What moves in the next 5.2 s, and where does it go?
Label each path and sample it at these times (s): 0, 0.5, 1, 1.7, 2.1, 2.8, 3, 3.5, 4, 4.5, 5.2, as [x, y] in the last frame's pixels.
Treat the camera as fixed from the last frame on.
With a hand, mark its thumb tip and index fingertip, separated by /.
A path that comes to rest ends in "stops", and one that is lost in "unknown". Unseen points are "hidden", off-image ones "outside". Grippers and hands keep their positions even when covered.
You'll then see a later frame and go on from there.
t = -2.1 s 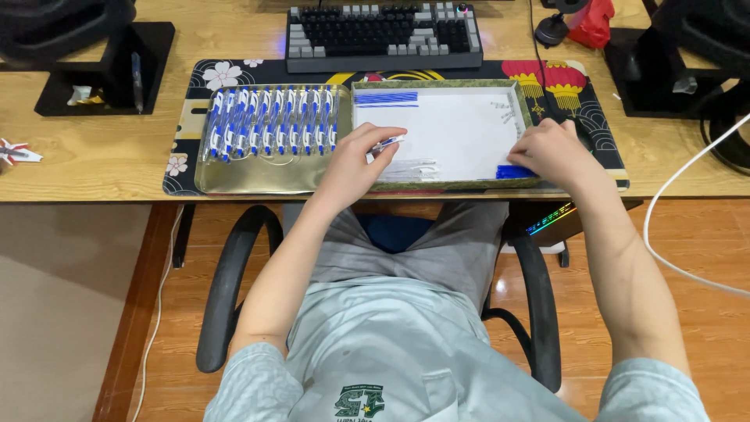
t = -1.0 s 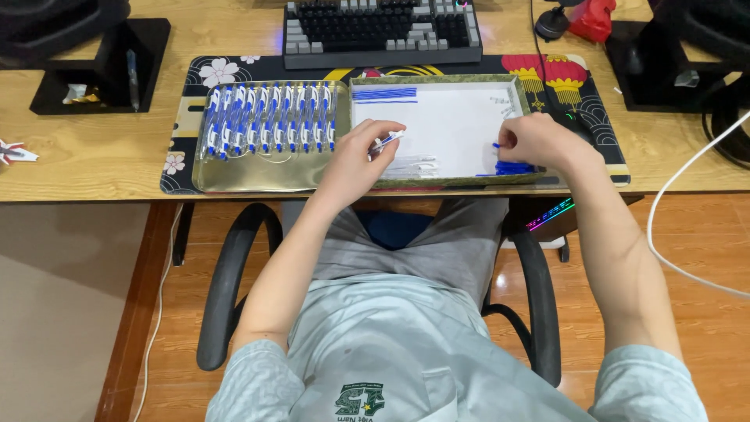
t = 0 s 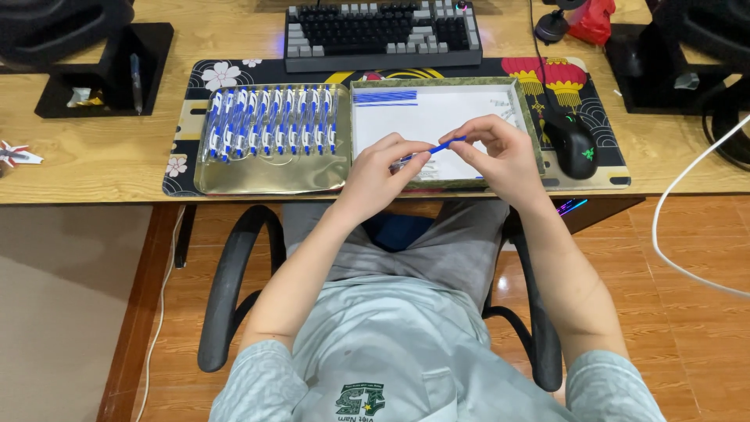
clear pen barrel with white clip: [402, 159] [400, 161] [407, 168] [427, 173] [360, 158] [333, 147] [335, 155] [332, 156] [240, 145] [188, 126] [228, 132]
blue pen plunger: [448, 144] [443, 146] [433, 159] hidden hidden hidden hidden hidden hidden hidden hidden
black computer mouse: [571, 145] [571, 145] [571, 145] [571, 145] [571, 145] [554, 118] [547, 114] [551, 112] [548, 110] stops
left hand: [425, 155]/[432, 148] [424, 154]/[429, 150] [428, 165]/[434, 152] [443, 179]/[451, 162] [371, 137]/[382, 166] [312, 116]/[347, 132] [335, 124]/[344, 116] [316, 118]/[329, 158] [189, 124]/[223, 141] [174, 102]/[187, 98] [244, 123]/[236, 121]
right hand: [452, 144]/[455, 135] [444, 148]/[447, 141] [438, 157]/[441, 161] [416, 181]/[439, 104] [566, 96]/[568, 89] [551, 102]/[568, 90] [542, 119]/[562, 91] [547, 113]/[558, 98] [544, 112]/[561, 89] stops

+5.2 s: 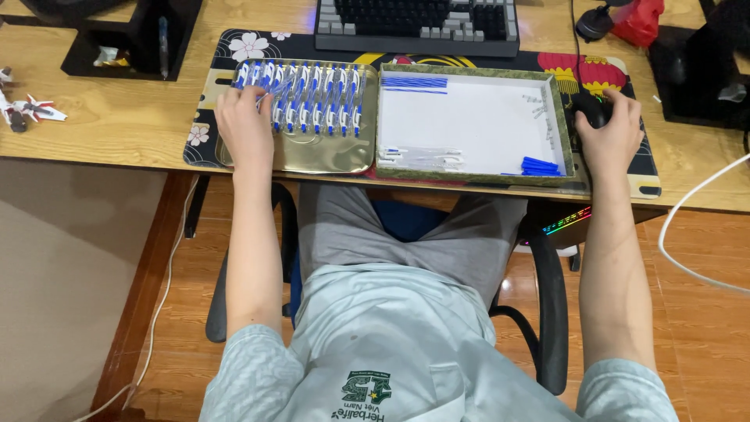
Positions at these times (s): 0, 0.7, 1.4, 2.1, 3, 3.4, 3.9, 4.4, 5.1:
black computer mouse: [588, 114] [595, 114] [598, 119] [601, 125] stops
clear pen barrel with white clip: hidden [423, 149] [428, 150] [426, 141] [425, 132] [424, 135] [416, 137] [393, 130] [385, 125]
thin blue ink refill: hidden hidden [417, 89] [417, 89] [417, 89] [417, 89] [417, 89] [417, 89] [437, 106]
left hand: [270, 96]/[263, 93] [271, 107]/[265, 105] [411, 153]/[406, 148] [409, 156]/[413, 151] [452, 134]/[447, 121] [449, 136]/[445, 125] [441, 135]/[435, 126] [414, 129]/[409, 123] [399, 126]/[402, 110]
right hand: [580, 115]/[603, 93] [590, 102]/[611, 90] [541, 114]/[541, 111] [499, 130]/[505, 122] [475, 123]/[471, 118] [463, 127]/[459, 125] [452, 125]/[447, 121] [454, 101]/[451, 100] [469, 120]/[475, 121]

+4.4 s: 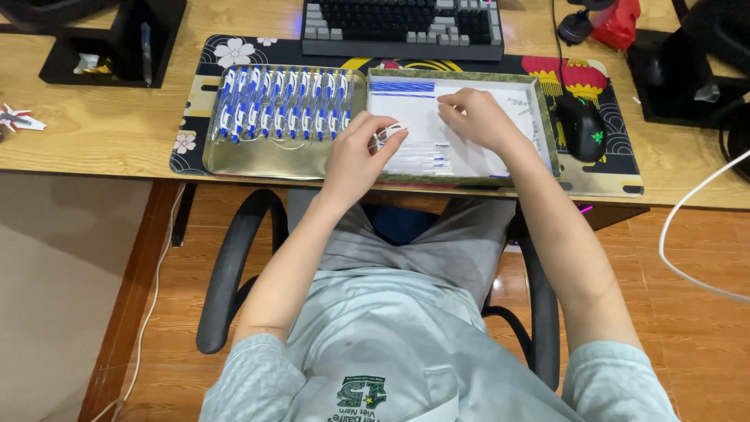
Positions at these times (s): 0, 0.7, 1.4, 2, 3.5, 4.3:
clear pen barrel with white clip: [382, 135] [373, 130] [383, 137] [387, 141] [406, 144] [413, 143]
thin blue ink refill: [403, 96] [425, 110] [436, 132] [456, 124] hidden hidden
blue pen plunger: hidden hidden hidden hidden [501, 131] [460, 129]
left hand: [403, 135]/[398, 128] [388, 132]/[391, 115] [406, 132]/[404, 129] [410, 137]/[410, 134] [426, 145]/[432, 135] [439, 142]/[445, 130]
right hand: [441, 106]/[438, 104] [457, 123]/[462, 124] [466, 142]/[471, 137] [497, 123]/[499, 118] [502, 132]/[495, 112] [463, 130]/[470, 118]

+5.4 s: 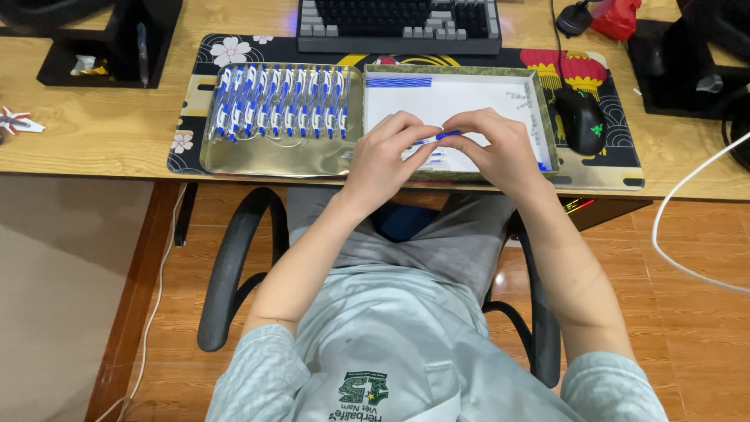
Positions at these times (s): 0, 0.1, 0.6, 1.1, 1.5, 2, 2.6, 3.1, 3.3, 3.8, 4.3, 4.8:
clear pen barrel with white clip: [414, 144] [414, 145] [393, 154] [372, 162] [252, 145] [231, 77] [239, 94] [238, 94] [251, 93] stops
clear pen barrel with white clip: hidden hidden hidden [409, 139] [409, 139] [409, 139] [409, 139] [409, 139] [409, 139] [411, 142] [410, 139] [424, 106]
left hand: [431, 143]/[437, 134] [432, 144]/[438, 134] [422, 133]/[444, 101] [376, 128]/[381, 119] [216, 117]/[182, 91] [233, 74]/[225, 47] [257, 88]/[268, 88] [261, 88]/[271, 88] [320, 88]/[320, 93] [388, 147]/[385, 153] [394, 135]/[385, 149] [402, 123]/[418, 108]
right hand: [444, 137]/[444, 124] [442, 142]/[445, 123] [652, 413]/[658, 420] unknown

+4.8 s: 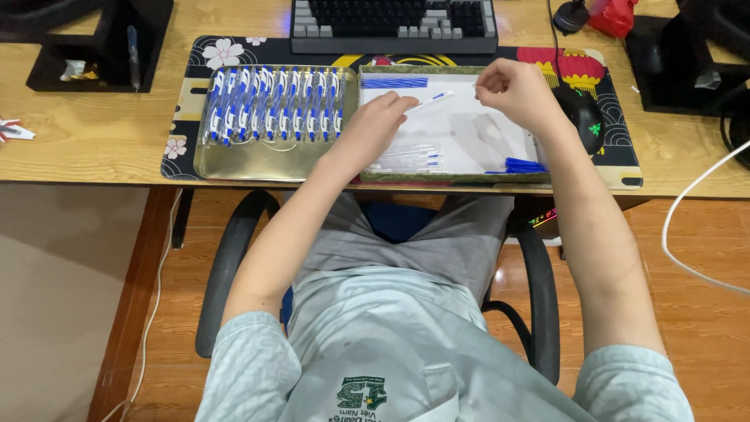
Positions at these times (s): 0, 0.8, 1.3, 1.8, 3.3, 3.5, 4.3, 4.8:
clear pen barrel with white clip: [420, 105] [416, 111] [354, 89] [342, 89] [370, 122] [381, 126] [382, 127] [402, 133]
thin blue ink refill: hidden [393, 88] [393, 88] [392, 92] [429, 107] [424, 113] hidden hidden
blue pen plunger: hidden hidden hidden hidden hidden hidden [515, 160] [492, 108]
left hand: [397, 122]/[414, 107] [392, 121]/[414, 105] [349, 109]/[357, 88] [342, 111]/[347, 89] [375, 125]/[380, 114] [386, 129]/[392, 119] [385, 131]/[391, 118] [403, 136]/[418, 119]
right hand: [480, 92]/[478, 88] [451, 97]/[445, 99] [422, 102]/[413, 86] [415, 98]/[421, 101] [446, 106]/[440, 105] [454, 111]/[443, 83] [516, 161]/[517, 160] [492, 113]/[495, 99]

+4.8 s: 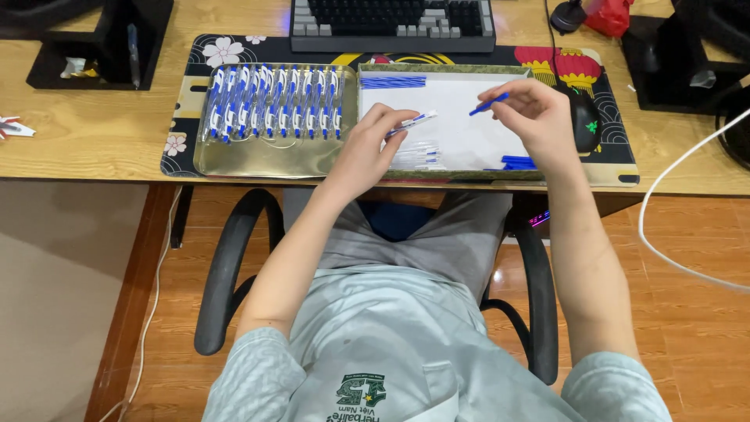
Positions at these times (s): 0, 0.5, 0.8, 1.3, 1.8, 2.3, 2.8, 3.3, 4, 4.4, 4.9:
clear pen barrel with white clip: [401, 127] [412, 131] [413, 130] [421, 133] [432, 145] [433, 151] [437, 149] [438, 154] [258, 82] [254, 84] [255, 101]
blue pen plunger: [490, 104] [469, 110] [468, 110] [461, 122] [462, 138] hidden hidden hidden hidden hidden hidden
left hand: [402, 132]/[416, 115] [411, 137]/[428, 121] [411, 136]/[430, 120] [414, 140]/[433, 125] [422, 148]/[442, 137] [422, 153]/[443, 145] [423, 154]/[443, 145] [425, 155]/[445, 147] [264, 81]/[264, 79] [246, 85]/[234, 82] [264, 98]/[260, 88]
right hand: [489, 109]/[492, 95] [469, 106]/[478, 101] [465, 108]/[468, 107] [466, 110]/[464, 87] [433, 144]/[448, 79] [421, 159]/[435, 92] [429, 156]/[442, 92] [431, 152]/[445, 93] [551, 126]/[578, 83] [552, 127]/[580, 83] [544, 130]/[570, 88]

